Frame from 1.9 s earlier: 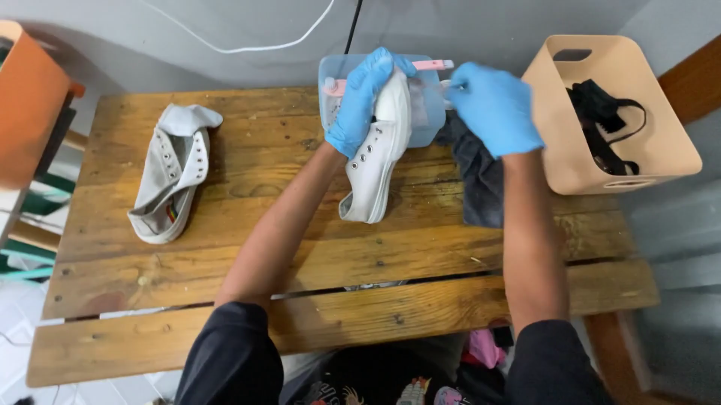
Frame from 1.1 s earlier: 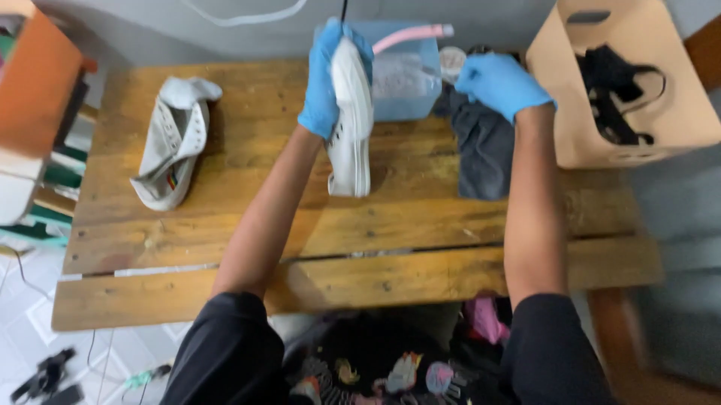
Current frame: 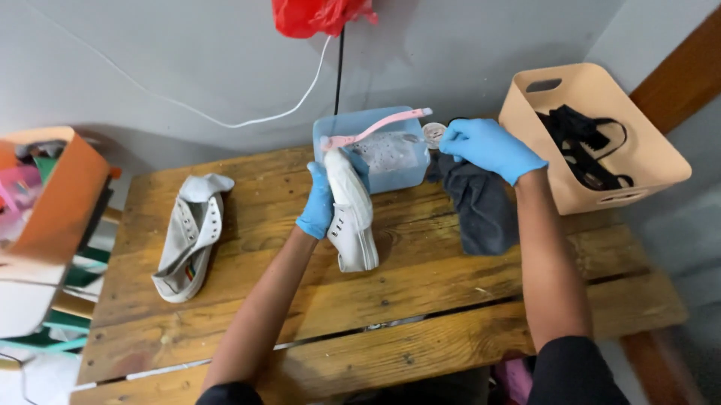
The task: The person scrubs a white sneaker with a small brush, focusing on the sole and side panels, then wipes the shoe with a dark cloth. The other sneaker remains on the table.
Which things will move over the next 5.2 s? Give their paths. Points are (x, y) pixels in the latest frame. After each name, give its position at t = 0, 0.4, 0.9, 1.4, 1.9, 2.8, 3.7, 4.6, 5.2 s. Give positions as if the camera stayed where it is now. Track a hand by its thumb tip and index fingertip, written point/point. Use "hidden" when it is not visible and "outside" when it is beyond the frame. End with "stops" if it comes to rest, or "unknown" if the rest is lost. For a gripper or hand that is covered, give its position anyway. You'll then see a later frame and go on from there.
white canvas sneaker with rainbow stripe: (351, 211) (371, 210) (384, 144) (409, 167) (415, 170) (386, 134) (386, 143) stops
clear-handled toothbrush: (435, 143) (442, 156) (464, 94) (465, 113) (453, 129) (490, 111) (435, 160) (445, 135) (434, 150)
left hand: (310, 151)/(364, 161) (376, 183)/(385, 185) (388, 110)/(366, 109) (421, 135)/(382, 137) (420, 150)/(408, 146) (413, 167)/(377, 93) (411, 167)/(383, 91) (411, 168)/(382, 91) (415, 166)/(368, 86)
right hand: (440, 150)/(446, 151) (449, 159)/(453, 161) (478, 104)/(475, 96) (438, 131)/(437, 112) (417, 162)/(434, 105) (464, 136)/(462, 91) (436, 170)/(445, 184) (449, 139)/(460, 147) (440, 152)/(445, 155)

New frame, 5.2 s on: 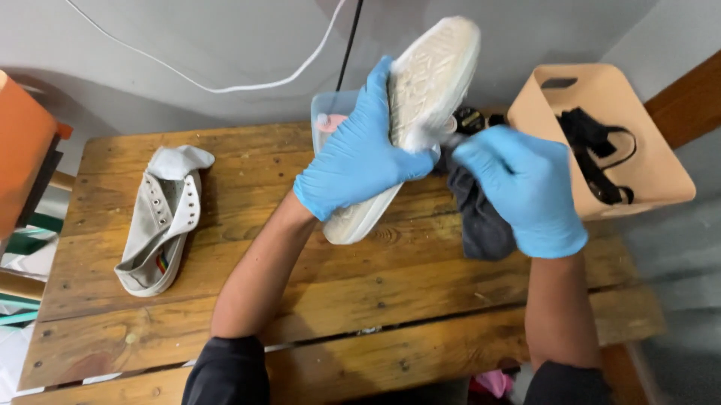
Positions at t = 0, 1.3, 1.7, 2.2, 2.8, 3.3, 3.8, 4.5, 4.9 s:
white canvas sneaker with rainbow stripe: (403, 129) (405, 132) (408, 131) (407, 125) (406, 125) (412, 125) (416, 126) (382, 97) (373, 113)
clear-handled toothbrush: (453, 142) (461, 134) (470, 127) (477, 117) (466, 121) (479, 121) (462, 136) (483, 98) (397, 156)
left hand: (435, 159)/(386, 59) (437, 159)/(406, 71) (437, 160)/(406, 68) (434, 156)/(401, 58) (431, 158)/(403, 64) (445, 160)/(409, 59) (434, 157)/(410, 53) (412, 133)/(366, 13) (404, 130)/(351, 9)
right hand: (460, 145)/(463, 148) (470, 140)/(492, 156) (473, 132)/(476, 142) (507, 129)/(473, 129) (483, 130)/(474, 128) (492, 127)/(476, 140) (476, 137)/(474, 148) (501, 113)/(478, 128) (411, 151)/(419, 154)

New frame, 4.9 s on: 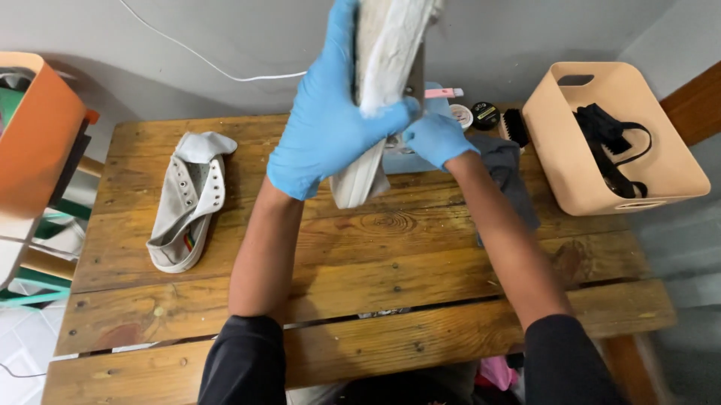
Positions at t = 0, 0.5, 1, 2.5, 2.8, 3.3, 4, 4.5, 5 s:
white canvas sneaker with rainbow stripe: (381, 88) (372, 76) (385, 77) (413, 101) (410, 93) (410, 97) (416, 90) (429, 85) (415, 85)
clear-handled toothbrush: (402, 144) (424, 137) (461, 98) (483, 99) (454, 116) (460, 115) (481, 89) (524, 70) (503, 79)
left hand: (410, 105)/outside (397, 97)/outside (413, 97)/(390, 6) (436, 123)/(403, 31) (439, 114)/(399, 22) (434, 121)/(408, 27) (436, 120)/(423, 32) (444, 123)/(425, 18) (426, 127)/(428, 27)
right hand: (416, 140)/(424, 142) (435, 131)/(431, 136) (473, 97)/(469, 100) (506, 101)/(511, 115) (479, 115)/(480, 119) (476, 108)/(482, 110) (498, 97)/(503, 98) (536, 85)/(544, 107) (521, 89)/(525, 107)

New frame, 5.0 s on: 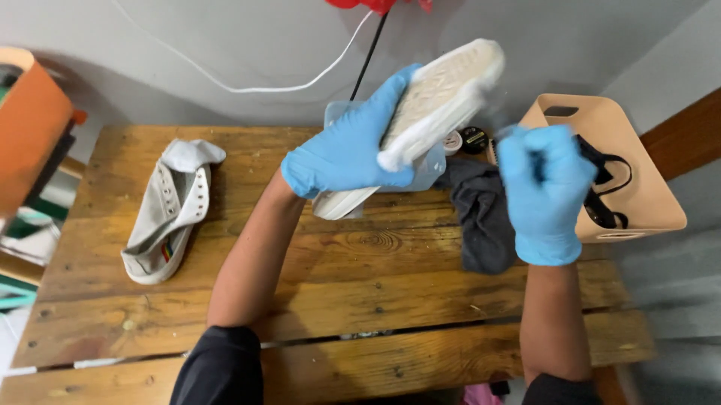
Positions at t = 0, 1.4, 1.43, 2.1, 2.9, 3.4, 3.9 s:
white canvas sneaker with rainbow stripe: (412, 128) (411, 134) (410, 133) (419, 132) (419, 126) (398, 115) (395, 111)
clear-handled toothbrush: (498, 126) (476, 146) (480, 142) (473, 148) (498, 135) (462, 157) (475, 125)
left hand: (421, 171)/(428, 74) (429, 175)/(407, 67) (429, 176)/(409, 68) (411, 181)/(425, 69) (427, 174)/(411, 54) (442, 143)/(399, 32) (414, 117)/(403, 29)
right hand: (515, 137)/(519, 155) (493, 149)/(500, 163) (505, 143)/(510, 158) (492, 148)/(487, 152) (524, 141)/(504, 158) (481, 155)/(476, 162) (497, 136)/(484, 134)

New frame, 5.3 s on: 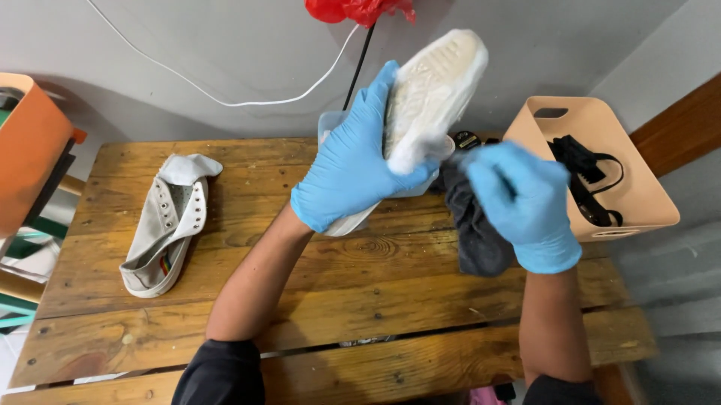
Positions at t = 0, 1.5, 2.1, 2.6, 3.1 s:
white canvas sneaker with rainbow stripe: (408, 129) (406, 147) (386, 156) (380, 174) (377, 182)
clear-handled toothbrush: (460, 159) (440, 173) (433, 145) (419, 158) (427, 142)
left hand: (442, 163)/(394, 66) (433, 193)/(411, 99) (401, 169)/(399, 119) (401, 188)/(393, 132) (402, 179)/(392, 140)
right hand: (478, 156)/(469, 166) (470, 164)/(462, 180) (450, 152)/(452, 168) (437, 159)/(457, 171) (440, 153)/(441, 169)

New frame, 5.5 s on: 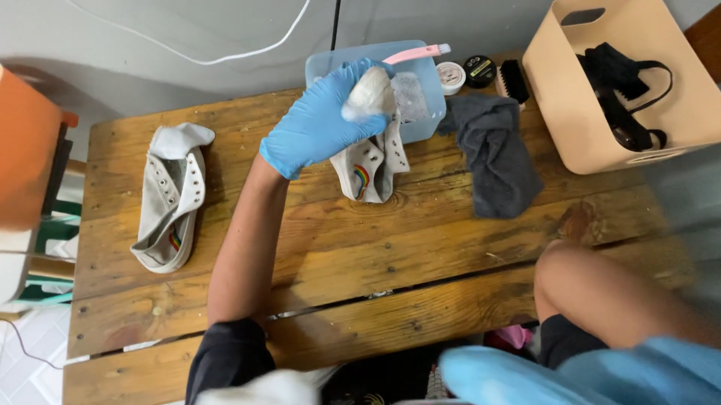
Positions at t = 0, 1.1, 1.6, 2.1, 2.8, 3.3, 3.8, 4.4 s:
white canvas sneaker with rainbow stripe: (370, 137) (349, 139) (346, 138) (346, 140) (343, 139) (342, 138) (338, 140) (353, 145)
clear-handled toothbrush: hidden (417, 111) (406, 116) (408, 118) (393, 147) (388, 153) (391, 138) (413, 125)
left hand: (385, 117)/(390, 90) (357, 53)/(370, 86) (364, 52)/(376, 89) (368, 61)/(376, 100) (358, 54)/(372, 93) (362, 58)/(371, 93) (359, 58)/(365, 95) (376, 62)/(358, 94)
right hand: (629, 260)/(620, 230) (442, 101)/(454, 119) (431, 94)/(443, 119) (429, 117)/(435, 136) (408, 127)/(417, 139) (403, 134)/(406, 139) (420, 112)/(431, 133) (436, 104)/(445, 118)

